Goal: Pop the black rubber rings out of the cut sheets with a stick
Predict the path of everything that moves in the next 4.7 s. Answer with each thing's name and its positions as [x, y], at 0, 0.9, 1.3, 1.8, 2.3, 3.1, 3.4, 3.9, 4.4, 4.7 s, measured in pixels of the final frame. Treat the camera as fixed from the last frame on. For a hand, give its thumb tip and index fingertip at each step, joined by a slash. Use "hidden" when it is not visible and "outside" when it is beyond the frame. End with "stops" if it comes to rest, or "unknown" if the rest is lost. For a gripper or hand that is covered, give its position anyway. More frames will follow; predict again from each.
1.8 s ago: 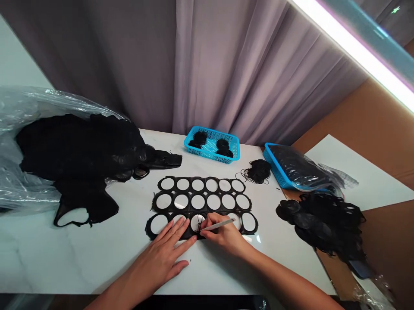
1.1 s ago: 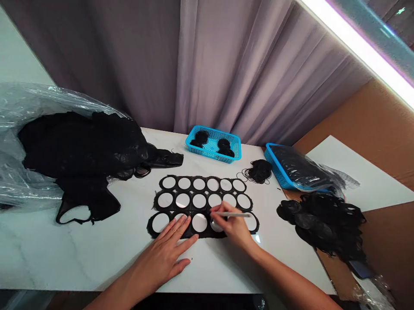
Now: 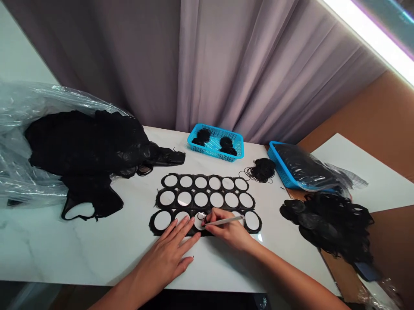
flat white stick: [224, 221] [221, 236] [222, 188] [216, 197] [214, 220] [213, 179] [213, 180] [218, 178] [230, 168] [213, 186]
small bunch of black rubber rings: [203, 218] [205, 217] [209, 192] [202, 198] [201, 199] [198, 182] [199, 181] [208, 172] [201, 180] [196, 196]
left hand: [190, 252]/[202, 235] [189, 251]/[202, 235] [191, 236]/[199, 215] [191, 226]/[200, 210] [191, 226]/[200, 209] [195, 207]/[199, 192] [195, 207]/[199, 192] [193, 206]/[199, 191] [198, 191]/[197, 166] [188, 187]/[194, 171]
right hand: [206, 226]/[218, 227] [211, 218]/[210, 224] [209, 193]/[218, 196] [202, 204]/[209, 206] [201, 211]/[202, 215] [201, 186]/[207, 187] [200, 186]/[206, 187] [213, 173]/[211, 176] [210, 176]/[223, 177] [202, 195]/[210, 193]

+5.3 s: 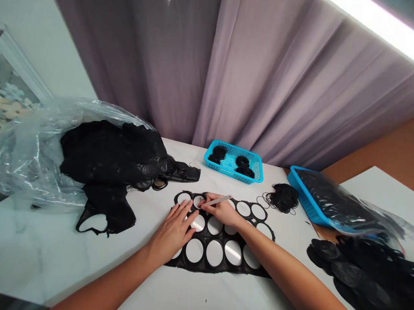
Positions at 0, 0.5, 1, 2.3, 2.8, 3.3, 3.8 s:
flat white stick: [217, 201] [215, 202] [230, 179] [196, 200] [221, 176] [218, 215] [214, 225]
small bunch of black rubber rings: [202, 202] [202, 201] [223, 175] [184, 199] [216, 167] [198, 221] [196, 223]
left hand: [193, 226]/[201, 212] [192, 226]/[201, 211] [193, 226]/[199, 213] [181, 227]/[183, 212] [181, 227]/[182, 212] [189, 253]/[197, 233] [188, 256]/[198, 237]
right hand: [201, 206]/[209, 207] [201, 208]/[209, 210] [224, 175]/[225, 180] [184, 207]/[193, 206] [217, 172]/[216, 177] [201, 223]/[210, 225] [199, 230]/[209, 233]

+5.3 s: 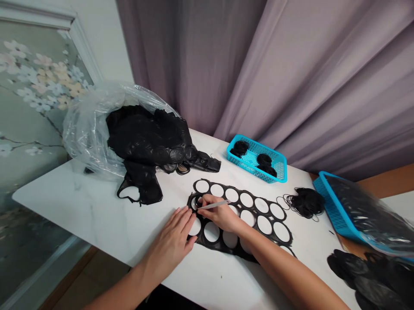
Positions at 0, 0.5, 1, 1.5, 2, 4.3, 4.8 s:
flat white stick: [213, 206] [241, 178] [216, 216] [211, 229] [224, 211] [392, 278] [343, 193]
small bunch of black rubber rings: [197, 202] [231, 172] [198, 217] [194, 223] [213, 195] [336, 254] [333, 189]
left hand: [194, 233]/[198, 216] [194, 232]/[199, 214] [185, 256]/[192, 242] stops
right hand: [199, 210]/[208, 211] [232, 175]/[234, 180] [198, 225]/[207, 225] [195, 235]/[205, 236] [216, 204]/[216, 209] [355, 266]/[358, 273] [330, 190]/[344, 197]

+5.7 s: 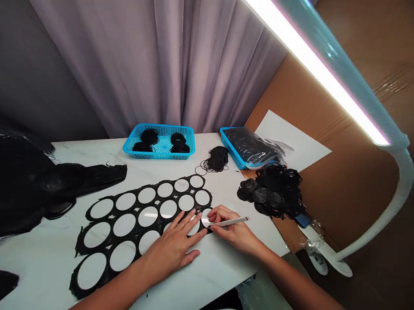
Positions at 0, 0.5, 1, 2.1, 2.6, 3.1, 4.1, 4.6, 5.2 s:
flat white stick: [229, 222] [222, 248] [218, 196] [228, 171] [210, 182] [214, 168] [196, 186] [191, 204] [207, 173]
small bunch of black rubber rings: hidden [207, 222] [202, 198] [215, 170] [196, 183] [208, 162] [180, 189] [180, 192] [189, 183]
left hand: [195, 249]/[209, 232] [194, 249]/[208, 231] [199, 247]/[207, 222] [199, 242]/[207, 219] [197, 223]/[200, 203] [197, 222]/[200, 203] [180, 218]/[182, 199] [180, 218]/[182, 199] [178, 213]/[181, 199]
right hand: [210, 227]/[221, 230] [212, 227]/[208, 229] [203, 202]/[209, 205] [217, 170]/[219, 174] [199, 187]/[201, 189] [211, 164]/[210, 167] [181, 194]/[188, 194] [183, 196]/[183, 198] [190, 183]/[201, 181]

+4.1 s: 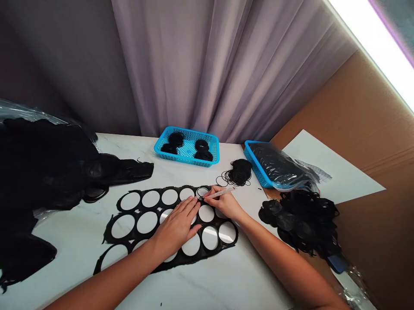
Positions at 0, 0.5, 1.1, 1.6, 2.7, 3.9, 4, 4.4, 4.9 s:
flat white stick: [220, 194] [211, 212] [234, 184] [237, 202] [240, 218] [223, 217] [223, 217] [246, 189] [234, 245]
small bunch of black rubber rings: [203, 194] [202, 197] [214, 190] [209, 213] [214, 223] [208, 217] [208, 216] [238, 180] [214, 235]
left hand: [200, 224]/[203, 205] [199, 223]/[203, 205] [199, 218]/[204, 204] [209, 212]/[212, 189] [205, 221]/[209, 218] [198, 248]/[208, 226] [198, 248]/[208, 226] [197, 248]/[207, 227] [198, 279]/[214, 257]
right hand: [204, 199]/[210, 200] [204, 201]/[203, 203] [216, 190]/[226, 190] [217, 213]/[228, 210] [224, 229]/[234, 226] [207, 221]/[215, 225] [206, 222]/[214, 226] [238, 186]/[236, 187] [213, 248]/[225, 252]

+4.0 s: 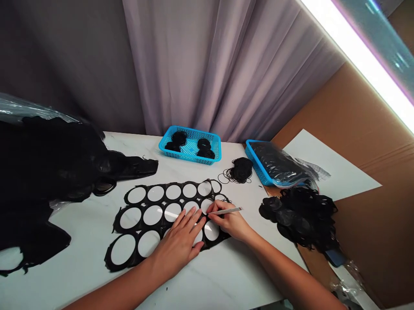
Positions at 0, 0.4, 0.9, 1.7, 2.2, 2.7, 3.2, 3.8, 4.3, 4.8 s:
flat white stick: [225, 211] [246, 185] [235, 236] [231, 242] [256, 202] [215, 230] [214, 241] [222, 207] [215, 190] [217, 198]
small bunch of black rubber rings: [210, 210] [239, 177] [216, 227] [213, 232] [249, 188] [198, 232] [195, 238] [211, 196] [191, 205] [194, 211]
left hand: [201, 240]/[211, 219] [200, 240]/[209, 220] [201, 268]/[216, 247] [198, 268]/[216, 245] [197, 266]/[214, 247] [177, 273]/[195, 253] [177, 276]/[195, 256] [175, 274]/[193, 255] [185, 223]/[183, 202] [192, 217]/[197, 192]
right hand: [209, 215]/[216, 219] [239, 182]/[238, 183] [215, 239]/[226, 243] [216, 241]/[219, 245] [247, 194]/[246, 198] [198, 241]/[210, 240] [196, 251]/[206, 252] [216, 203]/[213, 207] [195, 200]/[205, 199] [198, 214]/[209, 208]

